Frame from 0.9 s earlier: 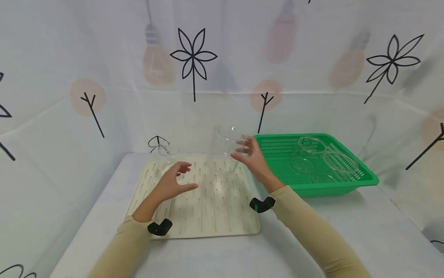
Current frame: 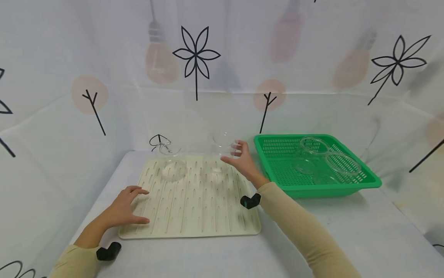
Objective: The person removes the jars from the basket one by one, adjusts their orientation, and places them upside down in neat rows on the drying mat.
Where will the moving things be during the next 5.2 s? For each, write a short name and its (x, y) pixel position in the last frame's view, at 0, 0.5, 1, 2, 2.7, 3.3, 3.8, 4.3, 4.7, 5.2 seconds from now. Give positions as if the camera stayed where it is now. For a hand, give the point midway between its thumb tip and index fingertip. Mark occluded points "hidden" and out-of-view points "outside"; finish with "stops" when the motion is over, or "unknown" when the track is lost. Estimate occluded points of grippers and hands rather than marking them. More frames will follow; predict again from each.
clear plastic jar: (221, 154) (218, 159) stops
left hand: (155, 208) (142, 221) stops
right hand: (235, 149) (232, 154) (230, 156) (234, 148) (250, 139) (270, 133) (288, 132) (304, 132) (321, 131) (328, 134)

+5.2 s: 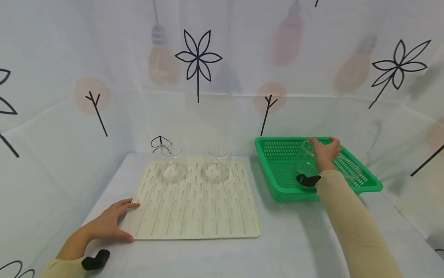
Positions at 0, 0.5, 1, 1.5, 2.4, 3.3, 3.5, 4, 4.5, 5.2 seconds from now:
clear plastic jar: (310, 159) (302, 158) (282, 160) (282, 162) (279, 158) (279, 150) (279, 148) (277, 148) (274, 150) (268, 154)
right hand: (329, 137) (327, 139) (307, 142) (299, 156) (293, 151) (294, 142) (294, 140) (288, 139) (281, 140) (273, 145)

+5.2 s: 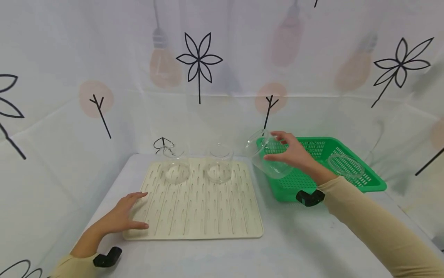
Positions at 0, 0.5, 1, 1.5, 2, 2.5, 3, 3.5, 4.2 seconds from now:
clear plastic jar: (268, 154) (260, 157) (251, 161) (242, 165) (234, 168) (229, 172) stops
left hand: (153, 210) (171, 198) (192, 187) (206, 177) (218, 172) (223, 174) (223, 173) (217, 173) (213, 170)
right hand: (274, 145) (266, 149) (256, 155) (247, 161) (240, 166) (234, 172) (233, 171) (243, 161) (248, 170)

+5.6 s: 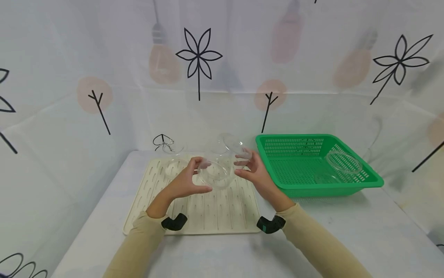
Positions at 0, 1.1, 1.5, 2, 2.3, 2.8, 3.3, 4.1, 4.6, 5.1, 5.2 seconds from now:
clear plastic jar: (223, 161) (220, 161) (215, 161) (205, 163) (195, 166) (178, 175) (168, 186) (165, 190) stops
left hand: (214, 174) (201, 176) (183, 182) (159, 198) (149, 208) (138, 219) stops
right hand: (244, 159) (238, 157) (233, 156) (220, 158) (212, 161) (196, 169) (184, 179) (183, 182) (193, 171) (209, 161) (211, 161)

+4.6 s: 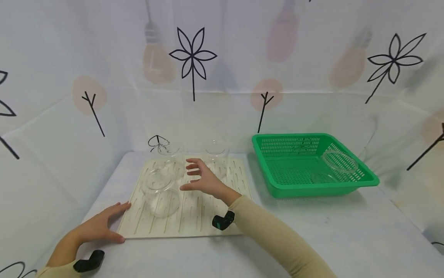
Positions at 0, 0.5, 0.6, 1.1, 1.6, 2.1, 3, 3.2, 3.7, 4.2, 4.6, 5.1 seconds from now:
clear plastic jar: (334, 168) (334, 168) (334, 168) (334, 168) (334, 168) (334, 168) (334, 168) (334, 168) (334, 168) (334, 168) (334, 168) (323, 166)
right hand: (189, 173) (204, 163) (207, 162) (224, 156) (243, 146) (266, 139) (303, 135) (312, 136) (335, 138) (357, 144) (363, 149) (348, 150)

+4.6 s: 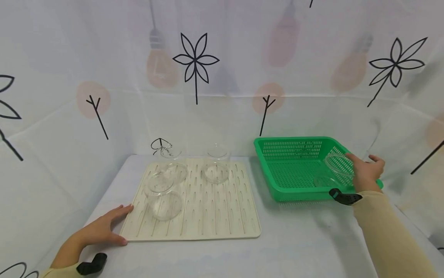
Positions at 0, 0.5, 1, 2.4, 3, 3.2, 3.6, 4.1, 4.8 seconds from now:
clear plastic jar: (336, 172) (325, 168) (296, 162) (291, 159) (293, 156) (295, 153) (292, 149) (287, 144) (278, 144)
right hand: (366, 152) (350, 153) (318, 155) (306, 154) (309, 149) (311, 145) (309, 141) (303, 136) (293, 136)

